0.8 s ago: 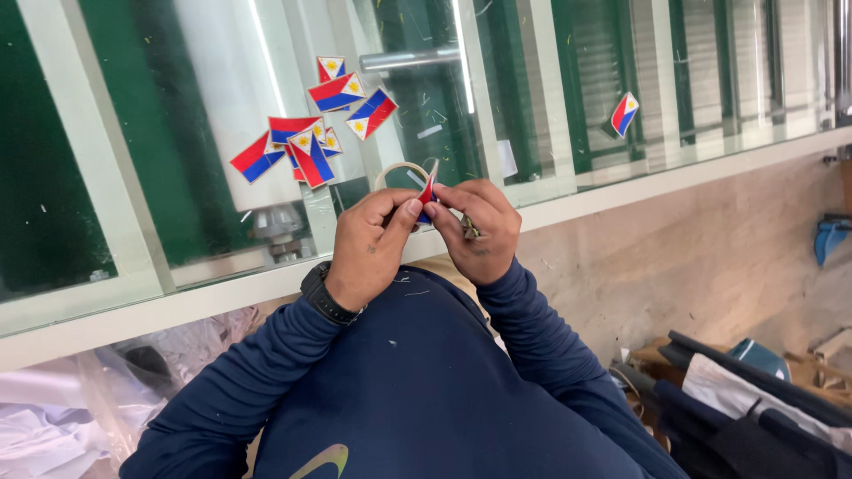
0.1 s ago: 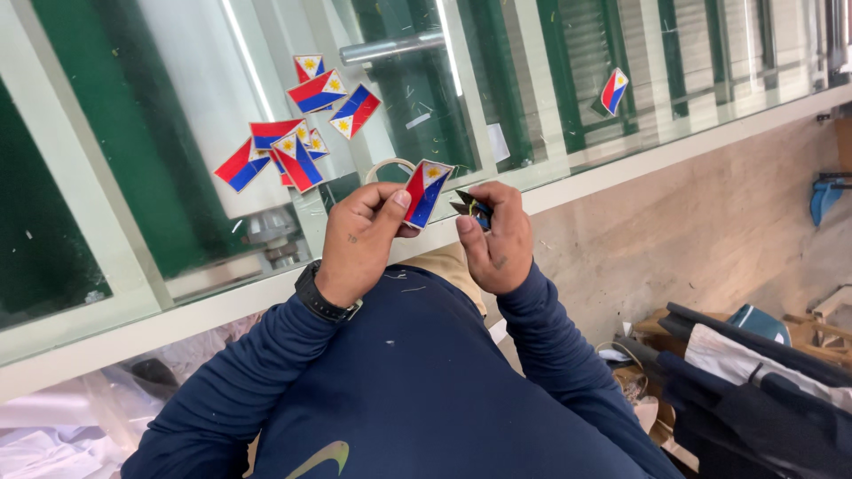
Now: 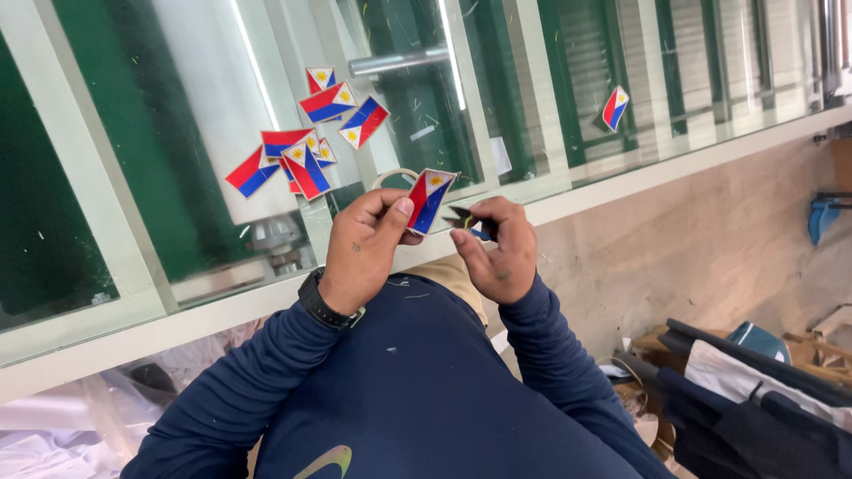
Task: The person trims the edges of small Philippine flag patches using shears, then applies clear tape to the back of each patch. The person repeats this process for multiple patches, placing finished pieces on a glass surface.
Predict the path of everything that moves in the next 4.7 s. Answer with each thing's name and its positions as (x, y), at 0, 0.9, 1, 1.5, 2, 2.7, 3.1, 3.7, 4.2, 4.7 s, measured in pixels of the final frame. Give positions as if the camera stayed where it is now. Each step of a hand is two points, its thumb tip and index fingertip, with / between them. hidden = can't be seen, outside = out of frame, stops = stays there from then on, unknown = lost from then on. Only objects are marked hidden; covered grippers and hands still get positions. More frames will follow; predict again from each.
Philippine flag patch: (429, 201) (438, 209) (439, 211) (436, 203) (441, 212) (446, 211) (425, 196) (377, 186) (389, 192) (393, 189)
small black thread snips: (471, 224) (470, 215) (472, 217) (468, 214) (473, 221) (506, 199) (516, 161) (479, 206) (454, 203) (449, 203)
left hand: (405, 202)/(420, 200) (415, 208)/(432, 210) (415, 208)/(433, 210) (411, 205)/(426, 202) (419, 214)/(438, 215) (420, 210)/(436, 210) (406, 200)/(420, 195) (394, 187)/(402, 189) stops
right hand: (454, 229)/(477, 206) (450, 216)/(471, 205) (453, 216)/(474, 205) (455, 219)/(476, 201) (455, 225)/(474, 209) (481, 208)/(505, 169) (492, 162)/(477, 149) (450, 199)/(450, 207) (423, 206)/(429, 214) (422, 205)/(424, 213)

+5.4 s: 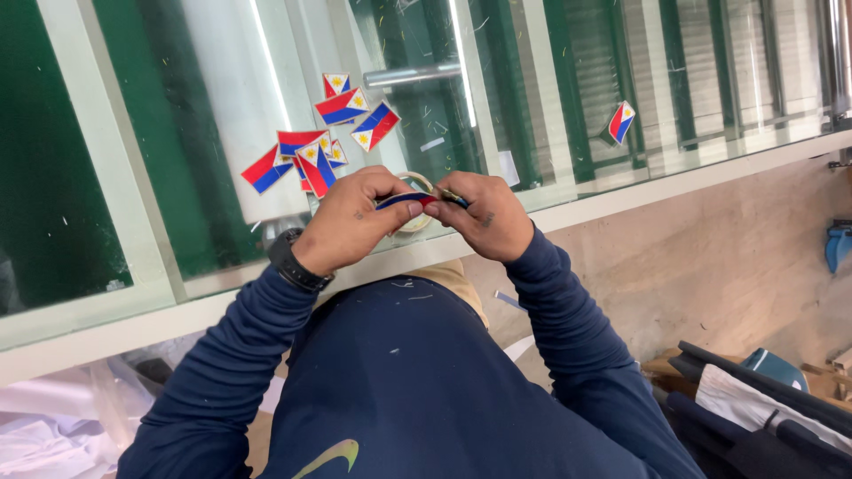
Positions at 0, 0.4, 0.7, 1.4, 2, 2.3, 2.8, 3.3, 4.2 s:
Philippine flag patch: (406, 200) (420, 198) (411, 192) (427, 196) (425, 193) (429, 204) (431, 209) (436, 212) (422, 199)
small black thread snips: (453, 198) (468, 186) (489, 186) (452, 211) (457, 204) (453, 200) (453, 200) (453, 196) (491, 196)
left hand: (414, 210)/(412, 207) (418, 192)/(426, 185) (407, 188)/(407, 176) (420, 197)/(420, 185) (418, 194)/(419, 183) (423, 202)/(423, 191) (427, 204)/(430, 201) (431, 207)/(434, 202) (422, 193)/(426, 182)
right hand: (433, 207)/(440, 205) (440, 195)/(441, 190) (496, 180)/(474, 162) (452, 218)/(448, 202) (462, 213)/(455, 199) (454, 211)/(452, 189) (454, 211)/(452, 189) (458, 208)/(454, 190) (477, 209)/(479, 178)

